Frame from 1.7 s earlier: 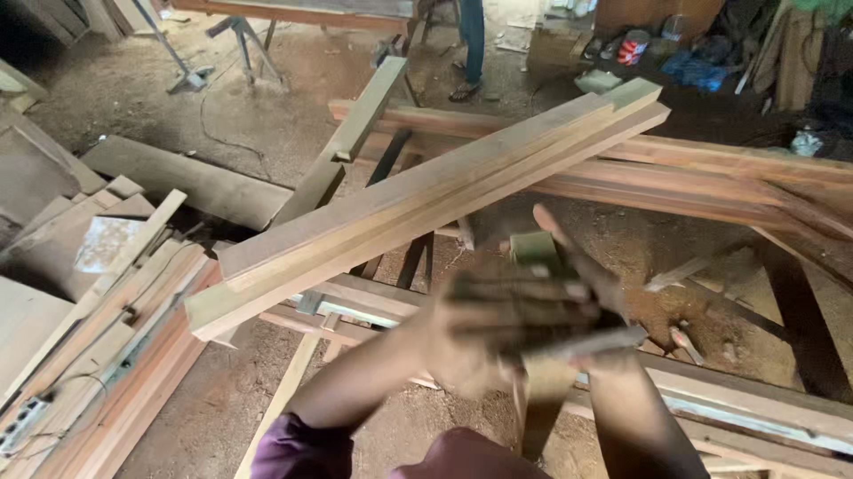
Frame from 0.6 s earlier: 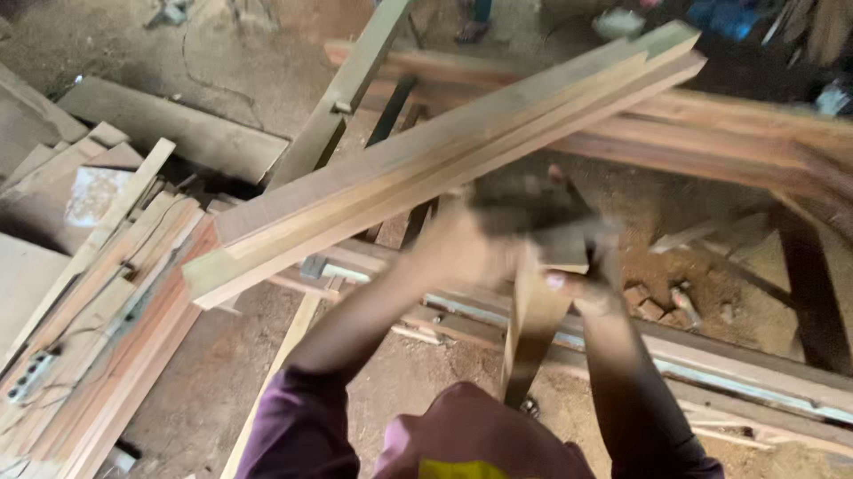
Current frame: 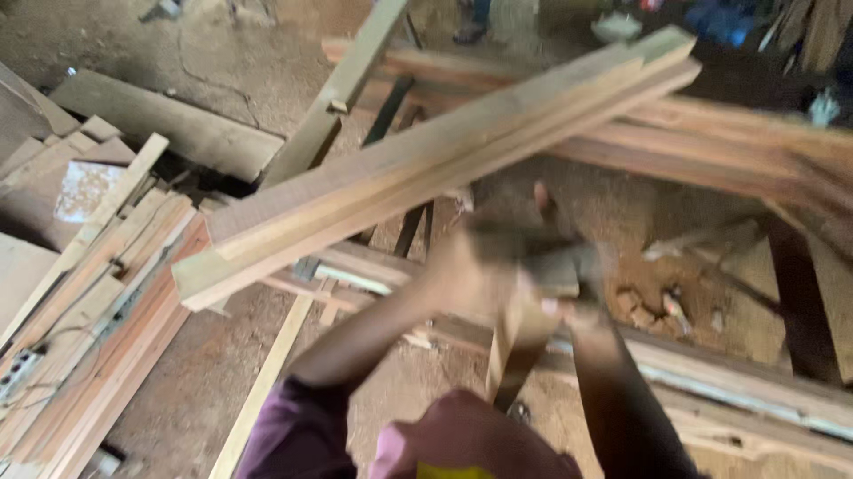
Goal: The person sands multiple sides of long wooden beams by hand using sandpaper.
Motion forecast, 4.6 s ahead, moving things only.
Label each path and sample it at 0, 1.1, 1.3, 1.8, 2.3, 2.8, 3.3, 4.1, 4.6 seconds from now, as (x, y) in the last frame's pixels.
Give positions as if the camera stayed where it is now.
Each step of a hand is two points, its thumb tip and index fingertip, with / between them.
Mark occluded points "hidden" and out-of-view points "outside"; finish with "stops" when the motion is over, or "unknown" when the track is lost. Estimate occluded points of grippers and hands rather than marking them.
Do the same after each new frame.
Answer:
pale wooden beam with dark stains: (525, 330) (566, 313) (578, 330) (561, 343) (557, 361) (552, 369) (555, 365) (559, 370) (548, 370)
dark piece of sandpaper: (536, 253) (509, 275) (527, 295) (580, 306) (600, 339) (594, 357) (587, 362) (711, 400) (657, 396)
left hand: (515, 230)/(520, 231) (487, 284)/(506, 282) (499, 293)/(511, 304) (581, 311)/(571, 307) (612, 344)/(615, 329) (589, 363)/(608, 345) (560, 403)/(572, 340) (557, 406)/(563, 345) (577, 405)/(597, 361)
right hand: (541, 287)/(534, 231) (767, 326)/(713, 233) outside/(848, 274) (799, 378)/(832, 387) (752, 406)/(773, 434) (642, 376)/(679, 359) (572, 362)/(598, 332) (695, 393)/(717, 385) (637, 392)/(664, 374)

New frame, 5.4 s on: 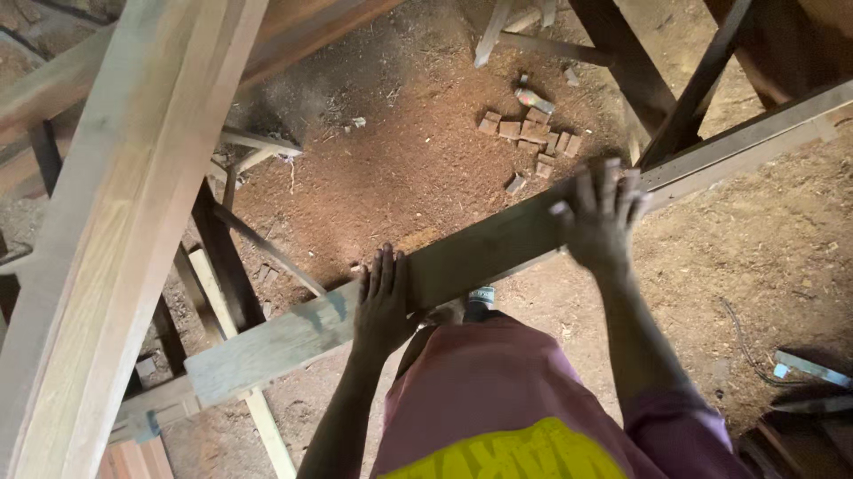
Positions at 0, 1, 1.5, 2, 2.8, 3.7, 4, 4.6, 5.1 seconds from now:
pale wooden beam with dark stains: (416, 282) (418, 267) (417, 269) (413, 257) (388, 259) (414, 251) (410, 255) (396, 256) (420, 254)
dark piece of sandpaper: (573, 197) (517, 214) (432, 253) (306, 298) (332, 278) (231, 321) (363, 273) (226, 315) (238, 328)
left hand: (432, 310)/(398, 253) (433, 300)/(402, 240) (433, 301)/(416, 246) (305, 305)/(282, 281) (336, 291)/(314, 261) (249, 323)/(208, 307) (362, 287)/(349, 261) (257, 311)/(230, 289) (262, 320)/(234, 305)
right hand: (541, 207)/(552, 190) (493, 235)/(529, 182) (410, 259)/(422, 219) (434, 203)/(449, 193) (399, 223)/(413, 215) (405, 225)/(421, 220) (360, 256)/(358, 228) (349, 271)/(342, 239) (361, 261)/(358, 240)

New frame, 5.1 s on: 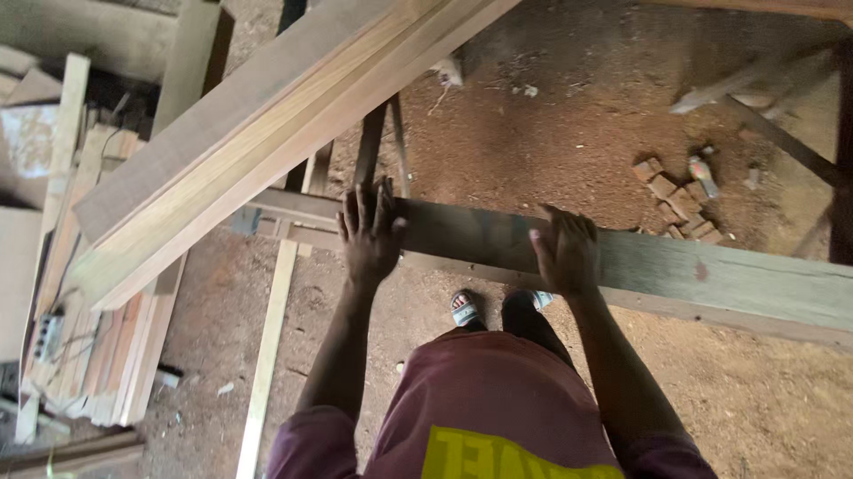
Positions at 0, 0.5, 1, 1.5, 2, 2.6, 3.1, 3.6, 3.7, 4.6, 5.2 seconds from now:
pale wooden beam with dark stains: (606, 259) (603, 266) (596, 270) (571, 281) (566, 277) (568, 288) (573, 291) (566, 286) (562, 286) (578, 275) (571, 269)
dark piece of sandpaper: (396, 213) (490, 241) (671, 254) (696, 284) (756, 300) (728, 310) (642, 283) (668, 275) (671, 279) (781, 283) (702, 278)
left hand: (417, 219)/(407, 191) (498, 271)/(496, 215) (481, 237)/(464, 205) (508, 245)/(500, 219) (545, 260)/(539, 221) (622, 321)/(648, 262) (614, 329)/(624, 251) (593, 315)/(601, 254) (595, 309)/(603, 252) (615, 302)/(612, 245) (623, 309)/(616, 239)
right hand: (539, 229)/(546, 209) (493, 236)/(504, 199) (634, 247)/(669, 221) (665, 265)/(698, 247) (717, 286)/(738, 271) (731, 294)/(735, 268) (637, 291)/(665, 262) (643, 263)/(666, 240) (610, 267)/(627, 240) (688, 266)/(707, 254) (634, 275)/(651, 255)

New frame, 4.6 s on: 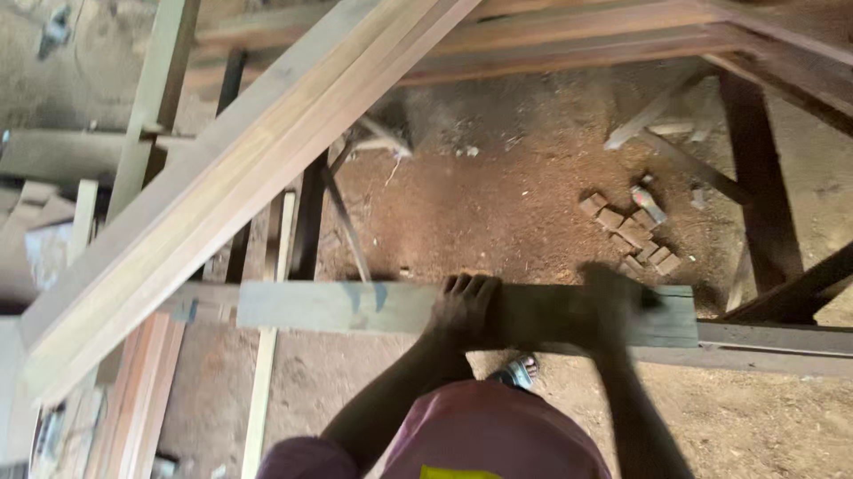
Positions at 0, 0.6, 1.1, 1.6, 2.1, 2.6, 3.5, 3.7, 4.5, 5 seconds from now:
pale wooden beam with dark stains: (469, 311) (460, 306) (468, 305) (467, 306) (467, 304) (467, 307) (471, 306) (464, 300) (461, 289) (455, 297)
dark piece of sandpaper: (640, 295) (567, 300) (606, 304) (610, 300) (571, 299) (560, 296) (571, 289) (531, 278) (367, 270) (294, 268)
left hand: (509, 332)/(497, 279) (514, 337)/(499, 273) (513, 326)/(500, 274) (515, 331)/(495, 276) (509, 336)/(493, 274) (509, 328)/(494, 275) (510, 325)/(494, 267) (515, 314)/(497, 257) (382, 261)/(388, 246) (313, 263)/(325, 248)
right hand: (563, 291)/(575, 277) (512, 305)/(521, 285) (528, 307)/(540, 287) (539, 301)/(553, 279) (522, 299)/(536, 276) (507, 304)/(521, 279) (518, 293)/(536, 269) (481, 279)/(480, 248) (554, 244)/(566, 261) (570, 235)/(580, 261)

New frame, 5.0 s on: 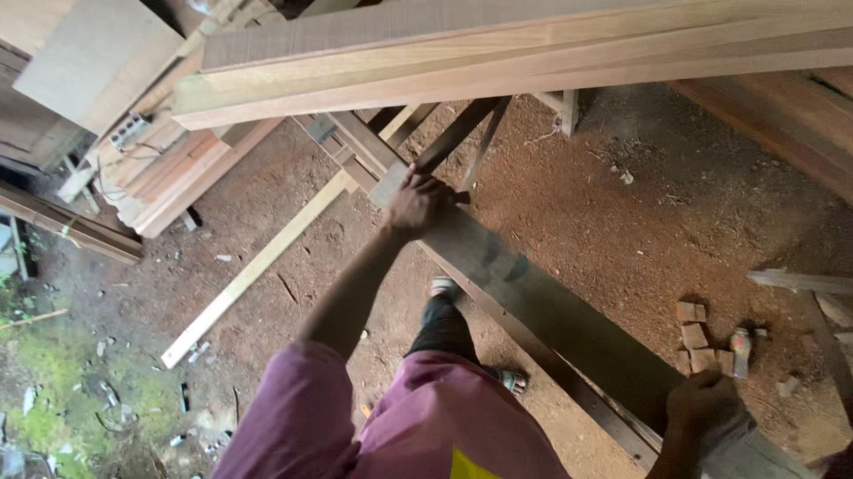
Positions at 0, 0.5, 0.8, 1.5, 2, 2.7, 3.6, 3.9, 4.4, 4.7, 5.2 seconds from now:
pale wooden beam with dark stains: (566, 333) (552, 334) (547, 321) (545, 330) (547, 331) (544, 332) (532, 313) (539, 318) (541, 318) (544, 321) (551, 320)
dark piece of sandpaper: (453, 197) (459, 209) (464, 220) (457, 208) (473, 223) (441, 210) (444, 198) (448, 197) (449, 222) (460, 221) (481, 240)
left hand: (474, 207)/(491, 201) (462, 209)/(475, 199) (458, 227)/(469, 204) (454, 213)/(461, 190) (447, 207)/(462, 188) (421, 212)/(441, 194) (440, 216)/(446, 193) (452, 218)/(456, 196) (437, 232)/(452, 213) (462, 245)/(476, 228) (486, 259)/(496, 241)
right hand: (714, 367)/(699, 394) (664, 334)/(713, 341) (487, 307)/(522, 253) (467, 292)/(478, 236) (463, 287)/(480, 239) (456, 298)/(472, 246) (463, 302)/(476, 241) (465, 292)/(483, 236) (457, 291)/(499, 232) (461, 287)/(499, 223) (473, 285)/(500, 223)

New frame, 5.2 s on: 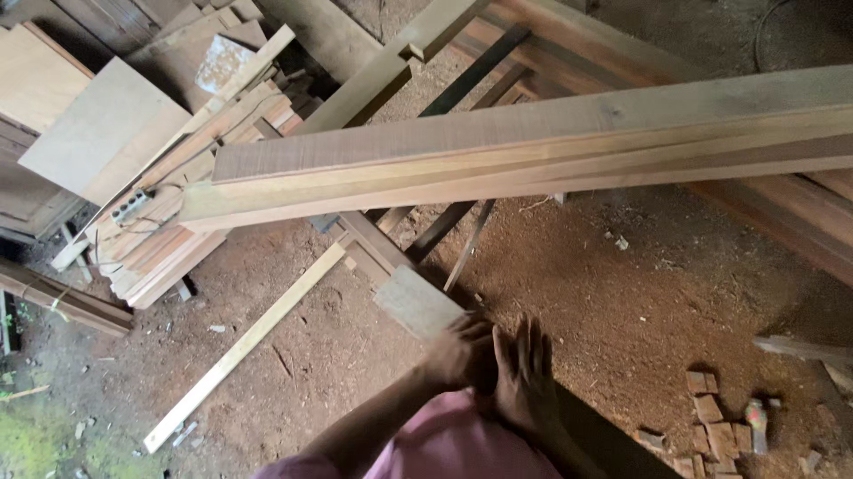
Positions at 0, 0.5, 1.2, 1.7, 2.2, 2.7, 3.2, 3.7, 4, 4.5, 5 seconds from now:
pale wooden beam with dark stains: (560, 423) (569, 421) (592, 439) (601, 448) (610, 455) (600, 442) (593, 439) (592, 439) (597, 443) (615, 454) (610, 450)
dark piece of sandpaper: (482, 333) (448, 287) hidden hidden hidden hidden hidden hidden hidden (484, 291) (538, 348)
left hand: (488, 353)/(497, 334) (446, 307)/(452, 281) (479, 278)/(476, 283) (485, 282)/(475, 285) (487, 285)/(476, 293) (482, 284)/(477, 284) (471, 287)/(474, 273) (486, 280)/(476, 284) (478, 272)/(470, 272) (502, 299)/(498, 286) (565, 360)/(552, 340)
right hand: (477, 380)/(501, 318) (467, 386)/(499, 333) (477, 369)/(519, 328) (449, 342)/(499, 310) (600, 418)/(650, 412) (519, 343)/(526, 322) (515, 328)/(521, 316) (579, 374)/(584, 372) (534, 337)/(539, 340) outside (628, 421)/(631, 425)

